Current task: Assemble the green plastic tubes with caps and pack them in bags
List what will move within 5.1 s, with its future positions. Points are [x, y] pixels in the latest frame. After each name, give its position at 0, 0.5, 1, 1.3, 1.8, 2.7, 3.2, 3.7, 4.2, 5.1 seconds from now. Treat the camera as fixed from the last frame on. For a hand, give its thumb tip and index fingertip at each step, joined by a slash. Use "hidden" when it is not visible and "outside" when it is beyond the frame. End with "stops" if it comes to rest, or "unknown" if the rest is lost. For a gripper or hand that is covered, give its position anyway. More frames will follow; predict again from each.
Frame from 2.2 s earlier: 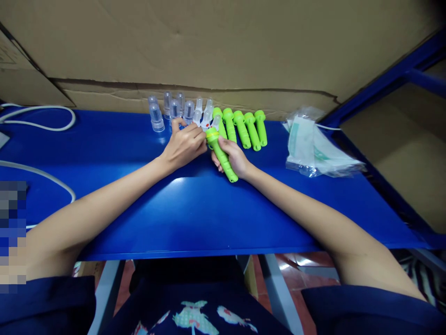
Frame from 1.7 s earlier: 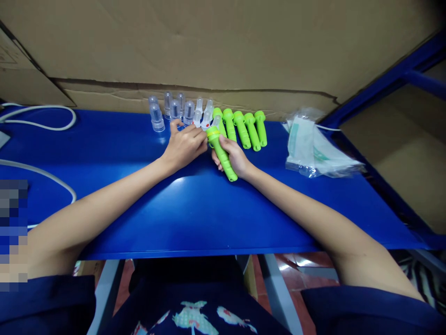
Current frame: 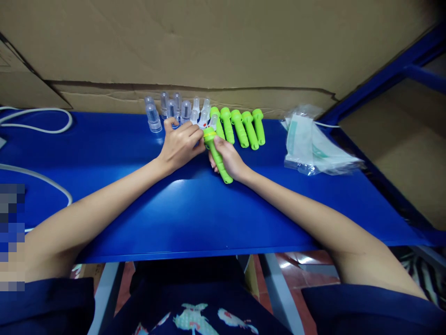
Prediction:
left hand: [201, 137]/[198, 144] [204, 139]/[200, 146] [208, 140]/[204, 142] [209, 134]/[206, 134] [210, 131]/[206, 130] [214, 133]/[207, 132] [213, 134]/[206, 138] [215, 135]/[210, 137] [215, 136]/[209, 141] [212, 138]/[207, 131]
right hand: [210, 131]/[209, 150] [212, 126]/[212, 149] [215, 125]/[209, 146] [208, 132]/[207, 140] [204, 138]/[211, 131] [205, 142]/[216, 128] [206, 142]/[215, 132] [204, 143]/[216, 135] stops

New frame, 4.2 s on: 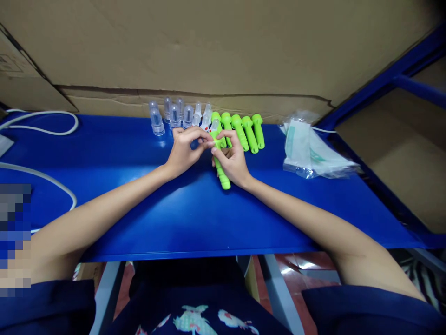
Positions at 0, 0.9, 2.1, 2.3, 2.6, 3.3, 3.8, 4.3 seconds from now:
left hand: [217, 139]/[211, 144] [215, 141]/[209, 135] [205, 135]/[202, 137] [205, 137]/[202, 140] [203, 138]/[202, 143] [207, 136]/[203, 136] [212, 138]/[209, 134] [212, 138]/[207, 137]

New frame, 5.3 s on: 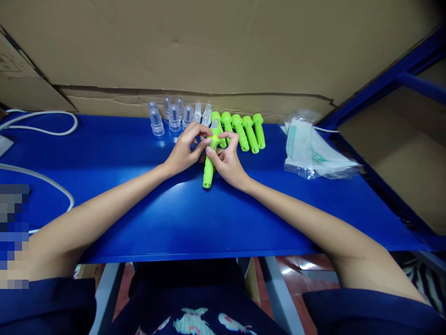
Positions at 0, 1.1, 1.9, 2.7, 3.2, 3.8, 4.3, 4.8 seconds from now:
green plastic tube: [210, 159] [214, 154] [219, 159] [223, 161] stops
left hand: [212, 140]/[210, 137] [207, 134]/[204, 135] [205, 141]/[209, 137] [217, 145]/[211, 139] [213, 139]/[210, 143] [214, 141]/[210, 149] [213, 139]/[209, 146] [212, 137]/[209, 145]
right hand: [205, 147]/[217, 141] [207, 147]/[218, 138] [210, 141]/[208, 145] [216, 129]/[207, 149] [217, 126]/[203, 152] [214, 139]/[205, 162] [211, 129]/[204, 157] [215, 127]/[206, 157]

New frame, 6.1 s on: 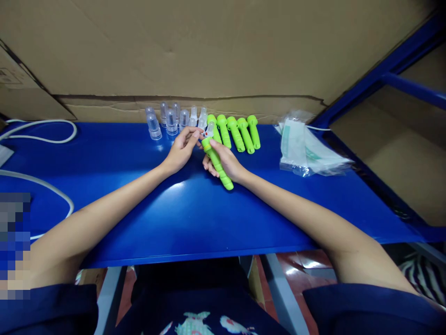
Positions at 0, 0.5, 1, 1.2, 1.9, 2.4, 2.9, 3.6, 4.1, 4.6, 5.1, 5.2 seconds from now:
green plastic tube: [217, 164] [217, 166] [217, 166] [217, 166] [218, 165] [218, 166] [219, 165] [219, 165] [220, 166] [219, 163] [275, 117] [277, 120]
left hand: [202, 132]/[203, 134] [200, 131]/[204, 136] [201, 131]/[205, 138] [202, 132]/[206, 138] [210, 141]/[208, 147] [212, 144]/[207, 148] [212, 145]/[207, 149] [212, 145]/[208, 149] [212, 144]/[207, 149] [203, 134]/[206, 139] stops
right hand: [207, 136]/[203, 150] [205, 145]/[203, 148] [203, 138]/[201, 151] [207, 139]/[203, 152] [209, 134]/[207, 159] [210, 136]/[207, 160] [208, 139]/[208, 157] [210, 141]/[207, 156] [210, 137]/[208, 162] [215, 139]/[210, 146] [286, 88]/[278, 102] [289, 98]/[282, 104]

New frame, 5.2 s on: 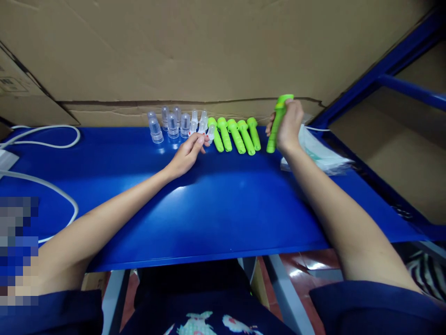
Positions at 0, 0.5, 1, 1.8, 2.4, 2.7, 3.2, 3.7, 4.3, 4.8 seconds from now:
green plastic tube: [277, 122] [259, 128] [235, 141] [231, 147] [224, 155] [224, 155] [224, 154] [224, 156] [224, 156] [227, 153]
left hand: [206, 137]/[209, 143] [201, 147]/[204, 141] [204, 155]/[210, 147] [205, 159]/[213, 136] [201, 148]/[216, 130] [201, 147]/[214, 133] [199, 147]/[211, 131] [203, 146]/[206, 140] [201, 145]/[203, 142] [196, 132]/[196, 134]
right hand: [288, 101]/[282, 106] [250, 116]/[250, 117] [220, 145]/[225, 131] [218, 150]/[221, 137] [214, 159]/[215, 148] [214, 159]/[215, 149] [214, 159]/[214, 148] [213, 160]/[214, 150] [214, 160]/[215, 150] [217, 156]/[217, 143]

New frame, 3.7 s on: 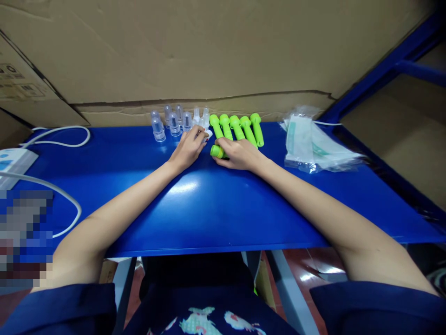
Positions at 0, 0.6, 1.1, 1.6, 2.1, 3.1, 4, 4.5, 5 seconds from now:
green plastic tube: [225, 153] [225, 152] [228, 149] [230, 149] [231, 149] [229, 148] [234, 144] [233, 145] [232, 147]
white insert with red button: [206, 134] [205, 138] [205, 135] [208, 138] [208, 142] [209, 140] [216, 130] [215, 134] [213, 136]
clear plastic dome cap: [158, 129] [158, 129] [158, 129] [158, 129] [158, 129] [158, 129] [158, 126] [161, 133] [173, 134]
left hand: [204, 143]/[208, 137] [202, 142]/[204, 139] [196, 129]/[196, 131] [201, 132]/[200, 134] [201, 136]/[202, 135] [206, 141]/[205, 130] [170, 115]/[167, 109] [167, 118]/[164, 126] [179, 137]/[174, 130]
right hand: [215, 156]/[216, 147] [215, 157]/[216, 147] [218, 152]/[218, 140] [218, 151]/[219, 138] [218, 151]/[219, 140] [216, 150]/[213, 135] [221, 144]/[218, 124] [219, 146]/[216, 129] [218, 148]/[215, 130]

